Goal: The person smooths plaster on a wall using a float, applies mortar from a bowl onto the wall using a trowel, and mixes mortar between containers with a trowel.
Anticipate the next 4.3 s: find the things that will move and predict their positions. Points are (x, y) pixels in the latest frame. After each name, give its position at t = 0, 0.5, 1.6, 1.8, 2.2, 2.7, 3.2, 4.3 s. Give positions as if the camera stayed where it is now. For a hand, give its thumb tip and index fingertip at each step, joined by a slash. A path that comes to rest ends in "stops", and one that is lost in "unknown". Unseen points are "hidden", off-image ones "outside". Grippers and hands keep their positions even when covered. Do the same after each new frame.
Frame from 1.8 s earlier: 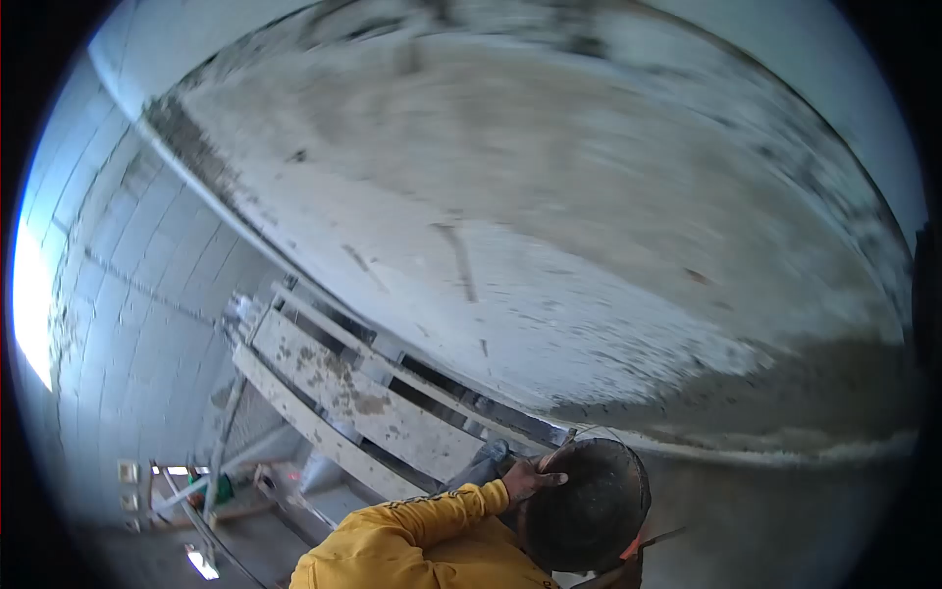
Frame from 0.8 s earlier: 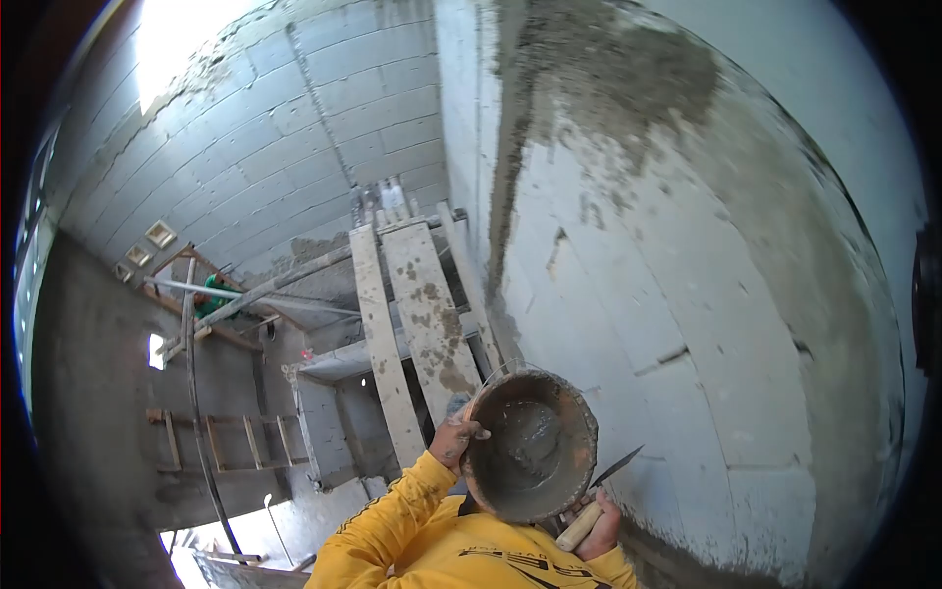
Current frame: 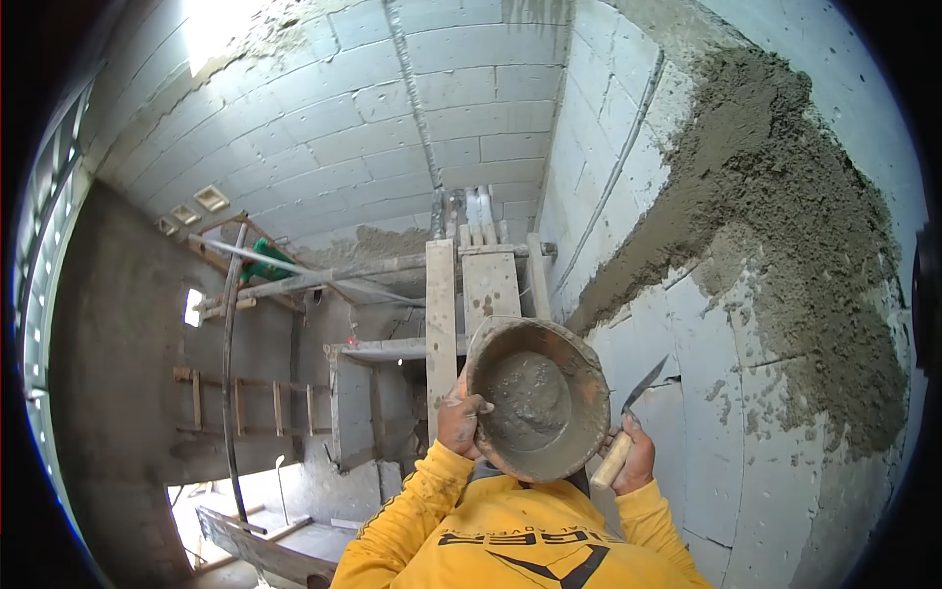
mortar-stained dark bucket: (536, 399) (544, 251) (571, 131) (569, 157) (577, 200) stops
wooden-handled steel trowel: (630, 402) (622, 253) (592, 184) (591, 183) (582, 193) (565, 187) (558, 203) (555, 221)
left hand: (478, 395)/(488, 401) (503, 247)/(509, 237) (558, 105)/(574, 112) (556, 130)/(569, 137) (566, 170)/(585, 179) (583, 160)/(607, 177) (580, 167)/(604, 186) (585, 160)/(613, 184)
right hand: (631, 417)/(622, 422) (615, 268)/(617, 274) (563, 183)/(581, 197) (563, 187)/(580, 203) (546, 187)/(548, 195) (527, 181)/(525, 191) (525, 192)/(524, 205) (519, 192)/(533, 195)

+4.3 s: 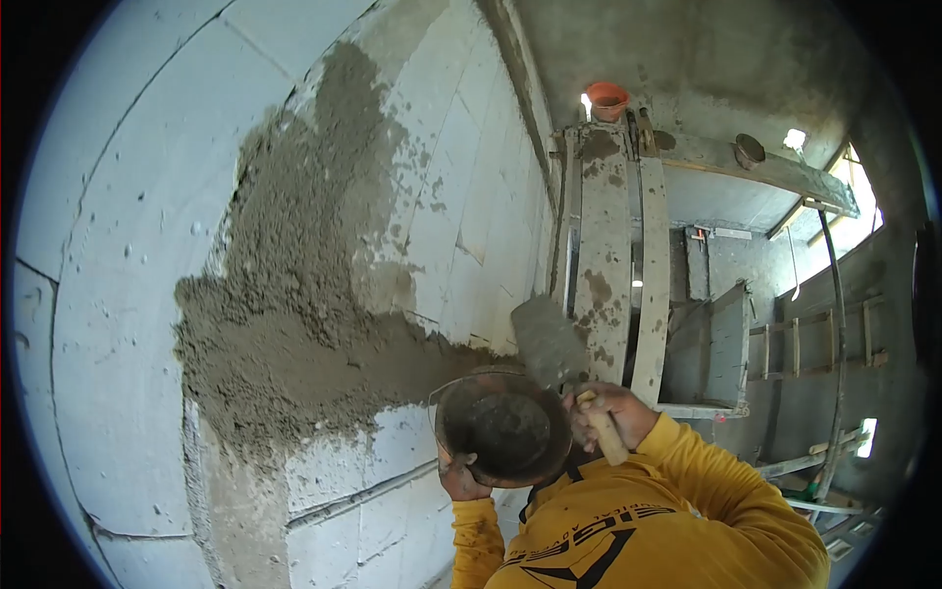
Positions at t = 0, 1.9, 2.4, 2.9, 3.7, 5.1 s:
mortar-stained dark bucket: (502, 428) (502, 448) (496, 438) (488, 439) (509, 392) (490, 398)
wooden-handled steel trowel: (561, 362) (510, 455) (546, 396) (696, 108) (524, 391) (750, 85)
left hand: (475, 458)/(451, 430) (476, 475)/(463, 451) (464, 465)/(449, 438) (466, 474)/(444, 455) (489, 419)/(467, 398) (465, 425)/(445, 405)
right hand: (590, 406)/(571, 405) (542, 471)/(554, 463) (579, 430)/(560, 432) (633, 137)/(654, 123) (562, 402)/(560, 395) (697, 116)/(708, 105)

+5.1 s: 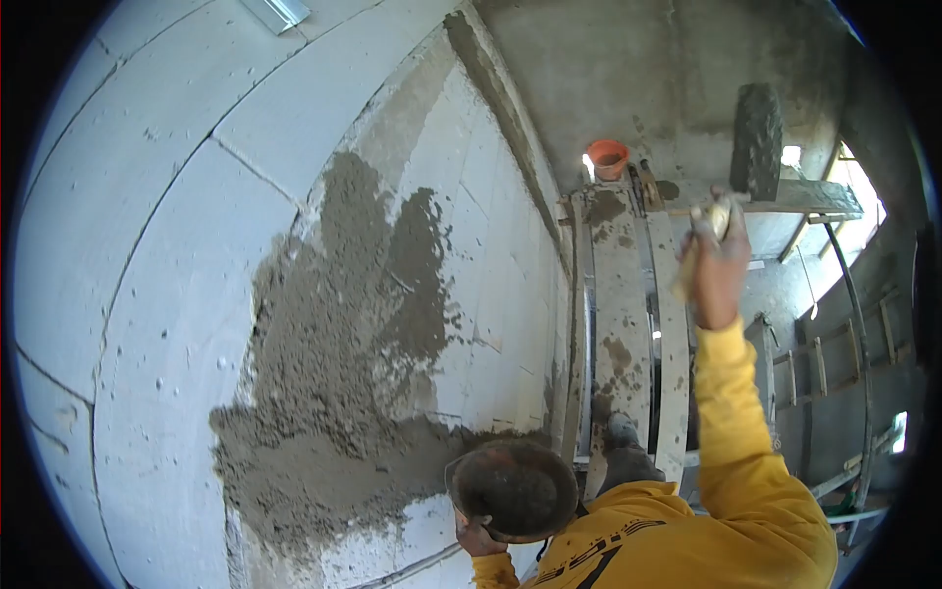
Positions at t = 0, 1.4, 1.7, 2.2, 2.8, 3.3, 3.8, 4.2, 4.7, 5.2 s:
mortar-stained dark bucket: (512, 490) (528, 407) (516, 417) (515, 437) (526, 397) (539, 382) (544, 391) (523, 380) (519, 400) (526, 396)
wooden-handled steel trowel: (748, 166) (541, 407) (532, 392) (678, 97) (477, 307) (552, 388) (539, 396) (540, 360) (650, 61) (464, 208)
left hand: (489, 516)/(470, 497) (505, 434)/(490, 419) (492, 441)/(480, 425) (478, 457)/(482, 453) (504, 415)/(486, 405) (513, 398)/(506, 389) (516, 419)/(513, 412) (497, 403)/(494, 393) (488, 424)/(482, 417) (499, 420)/(496, 416)
right hand: (696, 215)/(706, 196) (562, 430)/(573, 423) (568, 413)/(559, 423) (647, 141)/(651, 127) (526, 344)/(508, 316) (591, 400)/(587, 389) (569, 407)/(574, 407) (571, 384)/(568, 392) (630, 105)/(632, 96) (492, 252)/(481, 231)

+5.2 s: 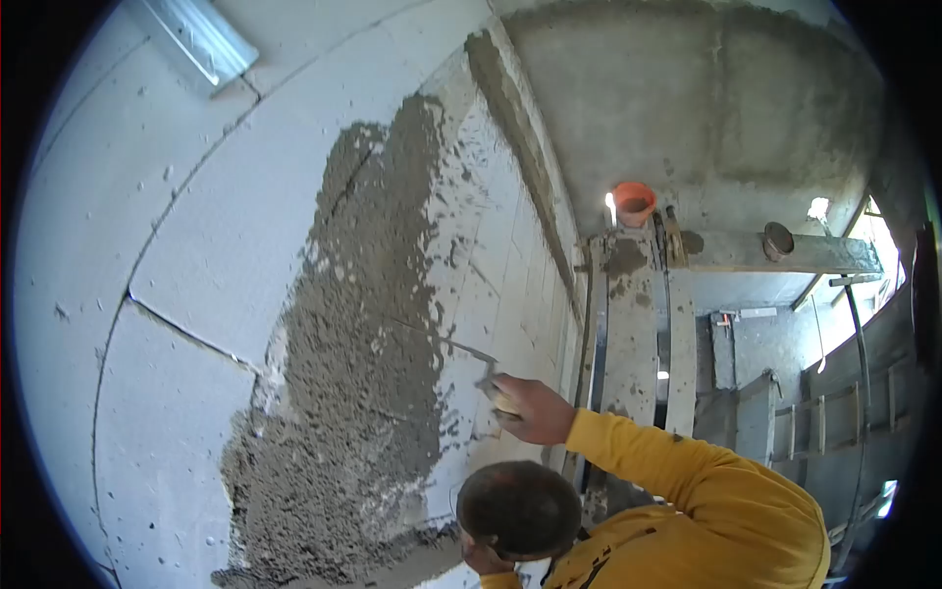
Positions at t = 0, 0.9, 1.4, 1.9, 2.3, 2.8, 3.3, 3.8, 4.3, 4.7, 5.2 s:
mortar-stained dark bucket: (518, 509) (537, 504) (520, 532) (530, 527) (533, 531) (534, 524) (533, 516) (540, 519) (530, 534) (521, 544) (513, 543)
wooden-handled steel trowel: (468, 352) (535, 524) (532, 536) (543, 533) (551, 535) (549, 522) (550, 511) (550, 519) (544, 532) (548, 521) (649, 449)
left hand: (488, 532)/(485, 526) (506, 533)/(507, 519) (485, 551)/(473, 524) (500, 545)/(486, 519) (501, 553)/(490, 525) (504, 541)/(490, 525) (508, 539)/(490, 522) (507, 535)/(502, 522) (501, 556)/(483, 535) (493, 567)/(471, 544) (482, 563)/(463, 541)
right hand: (497, 417)/(487, 385) (554, 555)/(563, 544) (546, 560)/(553, 556) (556, 559)/(560, 556) (564, 560)/(566, 558) (567, 547)/(568, 544) (567, 537)/(572, 534) (568, 545)/(575, 541) (564, 559)/(579, 556) (571, 557)/(567, 556) (653, 491)/(644, 484)

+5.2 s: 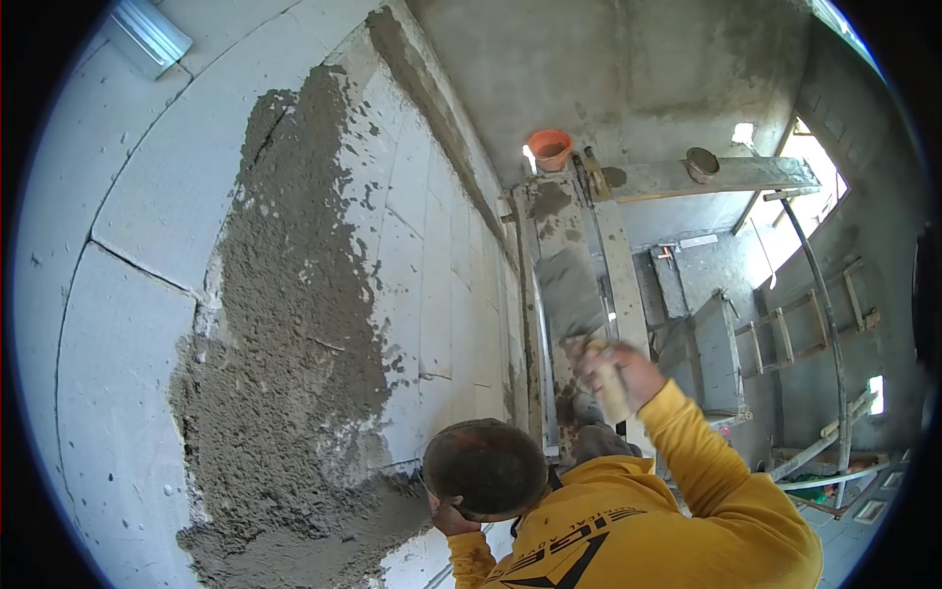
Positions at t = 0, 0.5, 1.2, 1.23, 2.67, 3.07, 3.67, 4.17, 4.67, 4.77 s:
mortar-stained dark bucket: (484, 470) (483, 465) (500, 396) (502, 396) (468, 394) (466, 373) (470, 297) (466, 276) stops
wooden-handled steel trowel: (578, 314) (568, 94) (517, 368) (518, 371) (482, 328) (574, 42) (432, 192) (484, 278) (479, 297) (472, 294)
left hand: (458, 496)/(435, 480) (462, 497)/(449, 487) (480, 419)/(467, 412) (482, 418)/(469, 411) (440, 418)/(437, 411) (443, 403)/(440, 395) (452, 323)/(433, 317) (447, 290)/(438, 288) (453, 293)/(438, 288) (442, 294)/(426, 287)
right hand: (597, 357)/(586, 353) (513, 134)/(531, 121) (558, 363)/(551, 354) (555, 365)/(549, 355) (517, 344)/(503, 354) (554, 71)/(555, 69) (459, 215)/(452, 204) (512, 286)/(514, 281) (499, 304)/(516, 312) (492, 303)/(511, 310)

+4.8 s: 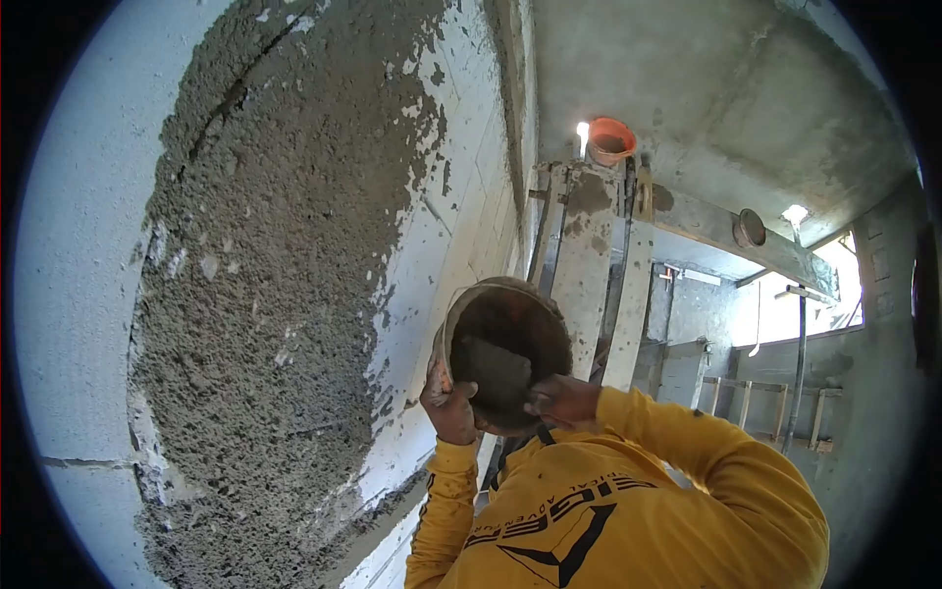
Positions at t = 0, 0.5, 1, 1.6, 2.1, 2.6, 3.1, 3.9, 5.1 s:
mortar-stained dark bucket: (503, 356) (487, 347) (485, 326) (517, 293) (532, 294) (522, 329) (507, 322) (498, 356) (525, 351)
wooden-handled steel trowel: (505, 375) (546, 320) (750, 41) (525, 193) (540, 312) (532, 355) (523, 329) (566, 87) (543, 366)
left hand: (472, 379)/(451, 353) (451, 366)/(432, 347) (447, 346)/(440, 339) (483, 312)/(467, 304) (507, 319)/(493, 290) (502, 355)/(490, 312) (467, 344)/(455, 313) (461, 384)/(443, 353) (506, 383)/(500, 339)
right hand: (527, 402)/(544, 414) (580, 357)/(568, 365) (708, 50)/(709, 43) (556, 233)/(552, 217) (574, 329)/(572, 321) (553, 378)/(565, 379) (553, 367)/(552, 378) (529, 118)/(538, 114) (560, 380)/(573, 387)

